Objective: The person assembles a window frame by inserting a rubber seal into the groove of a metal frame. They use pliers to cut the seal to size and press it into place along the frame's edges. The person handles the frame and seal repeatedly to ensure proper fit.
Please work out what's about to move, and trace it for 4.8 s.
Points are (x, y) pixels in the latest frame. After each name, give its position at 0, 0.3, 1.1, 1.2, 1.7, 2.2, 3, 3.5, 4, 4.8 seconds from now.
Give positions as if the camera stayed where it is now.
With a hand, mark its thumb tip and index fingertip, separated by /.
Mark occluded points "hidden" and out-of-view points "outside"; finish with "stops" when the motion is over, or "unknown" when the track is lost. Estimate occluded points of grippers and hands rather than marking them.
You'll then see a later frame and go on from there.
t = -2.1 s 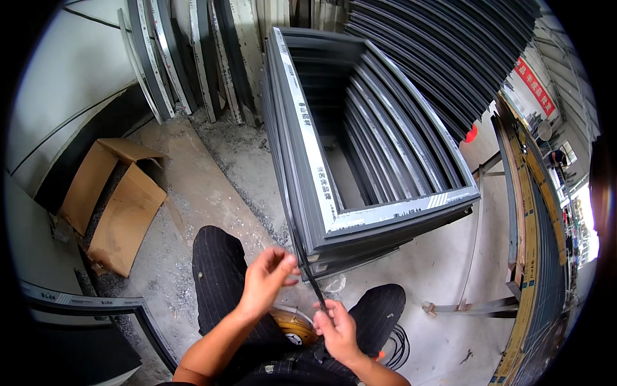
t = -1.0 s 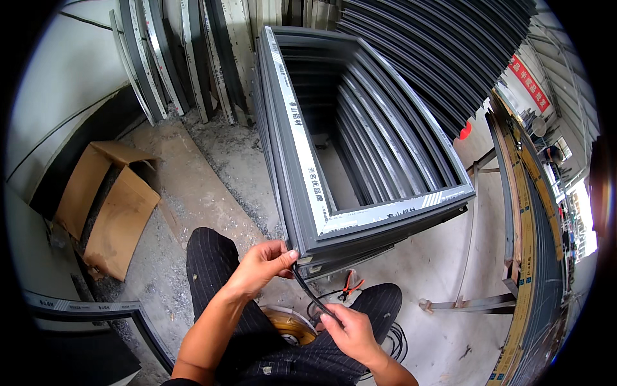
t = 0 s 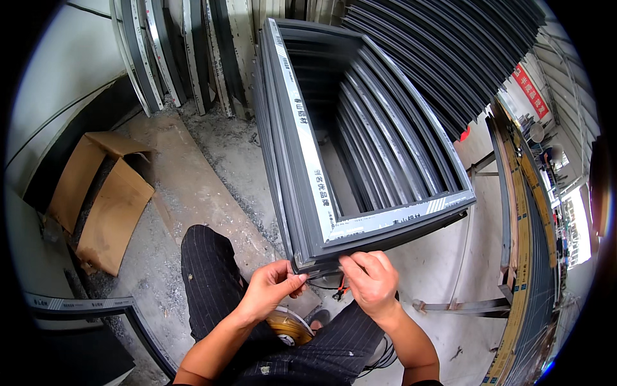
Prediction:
grey metal window frame: (359, 133) (359, 133) (359, 139) (354, 138) (356, 140) (326, 137) (335, 136) (334, 136) (328, 141) (328, 141)
black rubber seal strip: (324, 273) (324, 271) (339, 271) (366, 267) (332, 265) (254, 262) (289, 253) (287, 255) (287, 258) (257, 291)
left hand: (306, 277)/(297, 282) (306, 274)/(302, 282) (306, 265)/(308, 270) (301, 266)/(303, 271) (246, 272)/(246, 277) (175, 209)/(177, 222) (172, 219)/(184, 234) (252, 265)/(259, 280) (287, 287)/(289, 294) (313, 319)/(313, 317)
right hand: (351, 269)/(345, 259) (347, 272)/(343, 262) (379, 268)/(374, 250) (423, 248)/(427, 231) (394, 227)/(406, 228) (322, 297)/(322, 281) (379, 279)/(383, 273) (375, 278)/(379, 273) (377, 280)/(381, 279) (340, 316)/(336, 311)

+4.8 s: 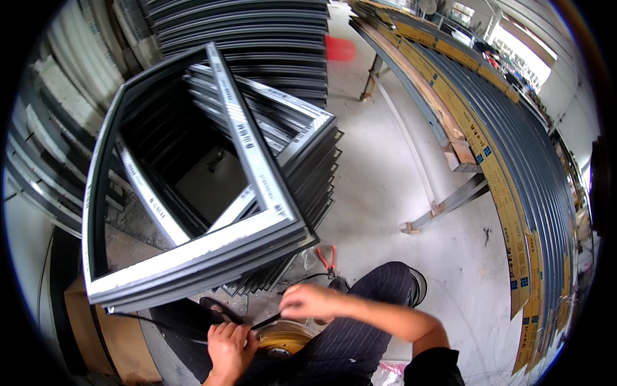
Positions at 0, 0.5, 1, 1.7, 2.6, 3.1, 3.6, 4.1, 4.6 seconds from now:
black rubber seal strip: (188, 334) (252, 321) (219, 326) (166, 330) (153, 327) (148, 325) (149, 327) (151, 327) (206, 330)
orange-handled pliers: (329, 262) (329, 262) (320, 260) (310, 364) (280, 359) (266, 355) (264, 347) (266, 345) (309, 363)
left hand: (251, 333)/(247, 332) (245, 330)/(241, 332) (243, 323)/(241, 323) (228, 342)/(223, 340) (225, 346)/(224, 343) (225, 354)/(224, 349) (228, 358)/(229, 354) (230, 356)/(233, 353) (220, 333)/(207, 325)
right hand: (285, 314)/(284, 309) (323, 274)/(327, 272) (311, 276)/(313, 270) (316, 340)/(301, 352) (270, 369)/(268, 365) (260, 369)/(264, 360) (257, 358)/(259, 346) (260, 355)/(262, 342) (309, 379)/(301, 369)

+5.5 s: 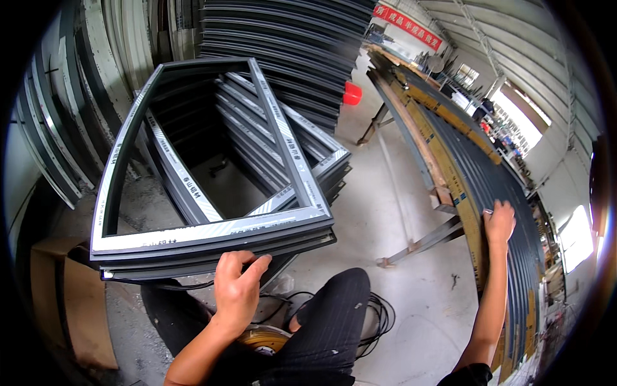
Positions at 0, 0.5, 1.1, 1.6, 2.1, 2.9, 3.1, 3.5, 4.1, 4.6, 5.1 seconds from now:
black rubber seal strip: (188, 287) (178, 291) (190, 282) (170, 286) (154, 288) (193, 286) (195, 287) (204, 304) (187, 275) (186, 280) (187, 275)
orange-handled pliers: (492, 214) (494, 239) stops
left hand: (257, 272)/(266, 259) (249, 273)/(254, 260) (261, 279)/(265, 261) (230, 287)/(236, 267) (202, 288)/(204, 268) (153, 296)/(142, 278) (149, 298)/(138, 290) (138, 281)/(149, 289) (126, 277)/(134, 287) (117, 275)/(127, 287) (126, 274)/(137, 286)
right hand: (489, 212)/(497, 204) (281, 276)/(275, 271) (286, 252)/(270, 260) (268, 258)/(266, 264) (267, 259)/(268, 261) (263, 258)/(261, 260) (253, 263)/(249, 274) (244, 283)/(242, 288) (249, 253)/(244, 251) (255, 260)/(253, 261) (264, 264)/(262, 254)

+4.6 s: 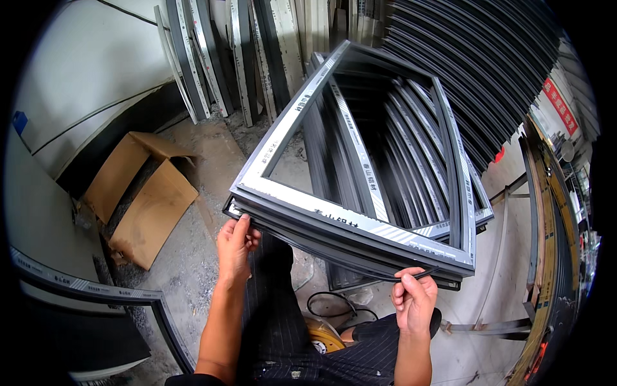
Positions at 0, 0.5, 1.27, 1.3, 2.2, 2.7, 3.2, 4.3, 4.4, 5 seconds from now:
black rubber seal strip: (328, 261) (329, 255) (344, 260) (345, 260) (344, 261) (354, 262) (366, 266) (334, 256) (341, 258) (376, 267)
left hand: (243, 214)/(246, 229) (256, 219)/(259, 234) (298, 237)/(297, 252) (302, 239)/(301, 254) (299, 239)/(298, 256) (317, 246)/(324, 261) (358, 259)/(361, 277) (222, 207)/(236, 223) (229, 215)/(242, 229) (393, 287)/(407, 277)
right hand: (406, 275)/(401, 275) (405, 281)/(409, 272) (401, 283)/(402, 276) (401, 283)/(402, 277) (401, 283)/(401, 277) (399, 283)/(399, 275) (397, 283)/(400, 275) (399, 284)/(400, 274) (403, 285)/(407, 276) (418, 288)/(422, 282)

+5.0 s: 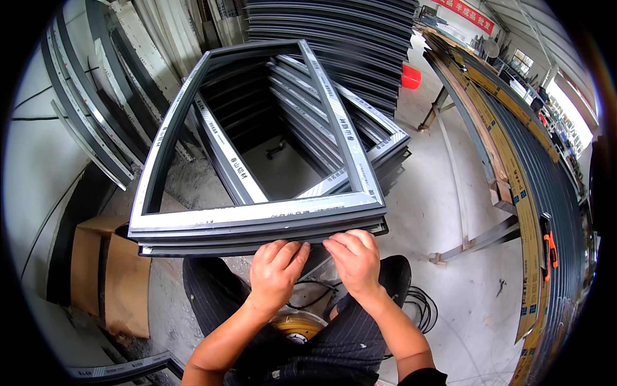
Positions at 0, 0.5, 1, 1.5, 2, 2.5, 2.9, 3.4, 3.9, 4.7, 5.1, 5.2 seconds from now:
left hand: (299, 261)/(306, 246) (294, 260)/(300, 246) (291, 262)/(298, 250) (306, 254)/(313, 247) (264, 265)/(270, 250) (266, 262)/(267, 249) (255, 260)/(255, 252) (254, 261)/(254, 251) (268, 263)/(271, 253) (310, 260)/(314, 247) (314, 262)/(319, 246) (323, 265)/(330, 249)
right hand: (333, 250)/(331, 243) (336, 249)/(332, 243) (337, 250)/(334, 242) (337, 251)/(332, 243) (307, 255)/(301, 253) (293, 248)/(287, 250) (283, 251)/(279, 250) (267, 254)/(264, 254) (340, 238)/(341, 242) (343, 240)/(341, 248) (373, 231)/(368, 238) (374, 234)/(367, 240)

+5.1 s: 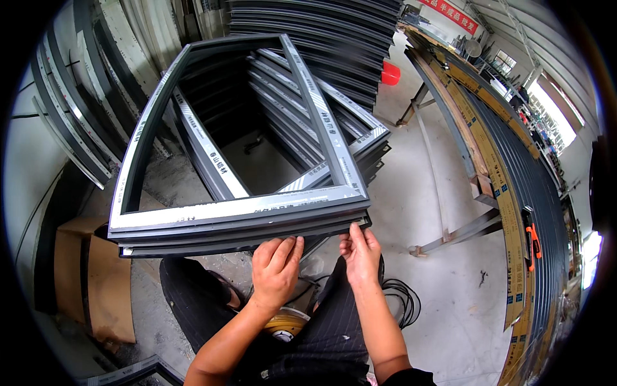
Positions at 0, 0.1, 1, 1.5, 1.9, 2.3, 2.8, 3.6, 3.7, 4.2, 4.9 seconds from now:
grey metal window frame: (236, 141) (236, 141) (236, 141) (236, 141) (236, 141) (233, 132) (236, 146) (203, 147) (190, 156) (150, 241) (122, 275)
black rubber seal strip: (251, 248) (252, 248) (242, 247) (242, 247) (242, 247) (237, 247) hidden hidden hidden hidden hidden
coil of black rubber seal: (401, 303) (401, 303) (398, 302) (392, 307) (382, 313) (382, 313) (382, 313) (382, 313) (382, 313) hidden hidden
left hand: (297, 258)/(303, 241) (307, 260)/(313, 244) (246, 267)/(254, 253) (159, 291)/(143, 280) (160, 315)/(167, 309) (123, 260)/(110, 242) (174, 217)/(164, 221) (89, 249)/(89, 275) (78, 262)/(83, 290) unknown
right hand: (355, 224)/(351, 231) (357, 228)/(350, 234) (312, 287)/(313, 283) (310, 290)/(312, 286) (309, 276)/(312, 274) (351, 178)/(355, 157) (318, 132)/(329, 105) (281, 74)/(294, 46) (252, 58)/(266, 32) (103, 148)/(115, 136) unknown

